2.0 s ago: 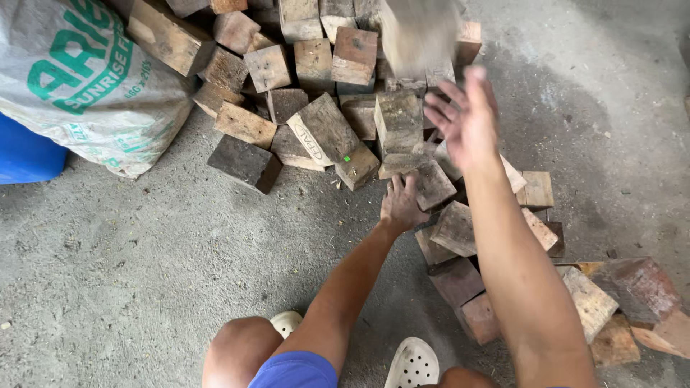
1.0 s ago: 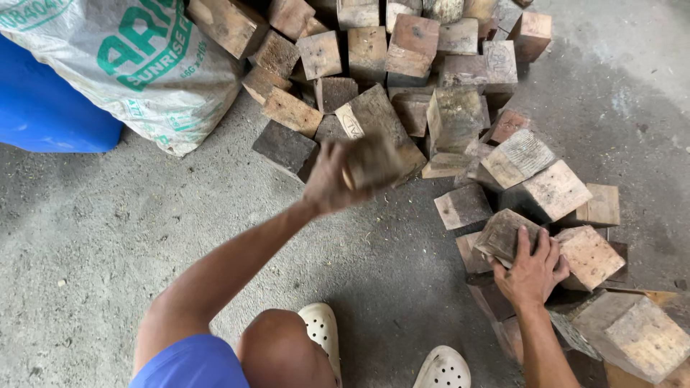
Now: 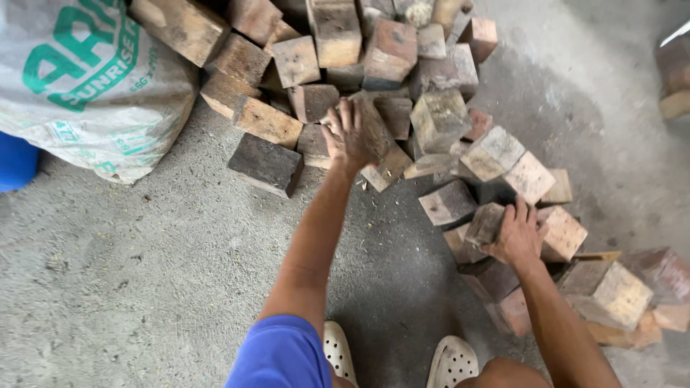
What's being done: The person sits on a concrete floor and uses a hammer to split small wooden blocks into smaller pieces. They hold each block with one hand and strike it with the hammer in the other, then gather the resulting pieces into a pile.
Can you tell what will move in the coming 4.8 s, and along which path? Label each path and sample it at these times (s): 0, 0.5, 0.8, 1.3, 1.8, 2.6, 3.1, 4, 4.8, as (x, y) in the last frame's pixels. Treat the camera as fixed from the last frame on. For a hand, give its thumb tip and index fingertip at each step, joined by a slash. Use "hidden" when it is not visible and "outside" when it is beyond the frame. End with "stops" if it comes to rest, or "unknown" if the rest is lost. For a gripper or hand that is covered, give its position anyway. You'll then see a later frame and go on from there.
weathered grey-brown wooden block: (486, 226) (422, 214) (380, 12) outside stops
long wooden block with handwriting: (371, 127) (363, 123) (370, 115) (386, 120) (370, 68) outside outside stops
pale square wooden block: (295, 61) (295, 61) (295, 61) (295, 61) (295, 61) (295, 61) (292, 71) (253, 108) (277, 90)
small brown wooden block: (314, 102) (314, 102) (314, 102) (314, 102) (314, 102) (314, 102) (314, 102) (314, 102) (320, 119)
left hand: (383, 166)/(356, 99) (359, 156)/(354, 101) (346, 165)/(348, 109) (330, 143)/(361, 112) (323, 145)/(316, 86) (329, 31)/(300, 13) (286, 100)/(277, 56) (247, 127)/(248, 86) (287, 124)/(265, 92)
right hand: (484, 252)/(509, 206) (422, 240)/(426, 177) (396, 66)/outside (416, 142)/(426, 104) (422, 140)/(428, 103) (419, 145)/(427, 106) (418, 154)/(424, 106) (420, 156)/(425, 111) (323, 158)/(333, 105)

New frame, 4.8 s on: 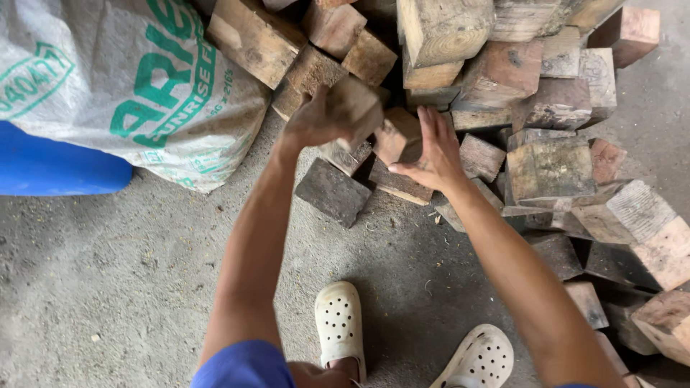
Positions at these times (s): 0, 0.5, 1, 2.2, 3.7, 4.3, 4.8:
pale square wooden block: (354, 108) (314, 151) (351, 185) stops
small brown wooden block: (397, 136) (388, 164) (403, 167) (394, 176) (390, 94) (385, 33) (379, 43)
orange-brown wooden block: (369, 57) (369, 57) (369, 57) (366, 49) (383, 73) stops
left hand: (357, 141)/(336, 90) (294, 169)/(309, 129) (351, 109)/(358, 69) (378, 95)/(333, 74) (383, 151)/(371, 63) (364, 55)/outside (346, 225)/(352, 159)
right hand: (391, 178)/(414, 114) (407, 180)/(414, 171) (386, 212)/(399, 147) (388, 210)/(396, 156) (442, 188)/(490, 119) (447, 212)/(451, 185) (469, 230)/(472, 198)

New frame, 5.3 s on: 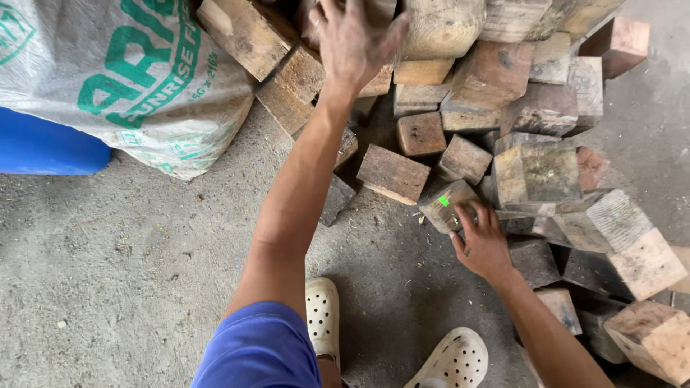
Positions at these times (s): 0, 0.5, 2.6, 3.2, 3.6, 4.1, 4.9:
yellowish rectangular wooden block: (345, 145) (345, 145) (348, 20) hidden hidden hidden outside
brown rectangular wooden block: (392, 174) (392, 174) (392, 174) (392, 174) (392, 174) (394, 176) (488, 73)
left hand: (403, 27)/outside (360, 97)/(335, 49) (432, 57)/(422, 3) (342, 196)/(355, 144) (308, 223)/(337, 171) (305, 224)/(336, 173) (302, 224)/(337, 173)
right hand: (450, 234)/(458, 204) (454, 245)/(461, 207) (456, 248)/(466, 211) (481, 251)/(481, 227) (451, 345)/(450, 345) (400, 225)/(407, 172) (550, 127)/(520, 90)

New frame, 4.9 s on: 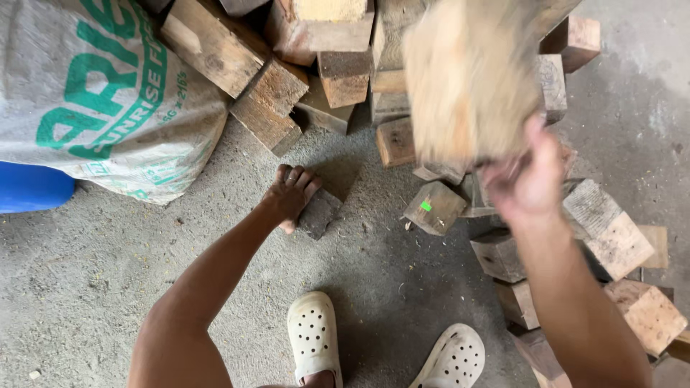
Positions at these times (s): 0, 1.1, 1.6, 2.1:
black wooden block: (315, 210) (316, 195) (333, 0) outside
brown rectangular wooden block: (472, 81) outside stops
left hand: (288, 234)/(320, 179) (291, 226)/(319, 164) unknown
right hand: (534, 132)/(499, 93) (472, 182)/(485, 145) (496, 175)/(507, 148) (524, 184)/(548, 152)

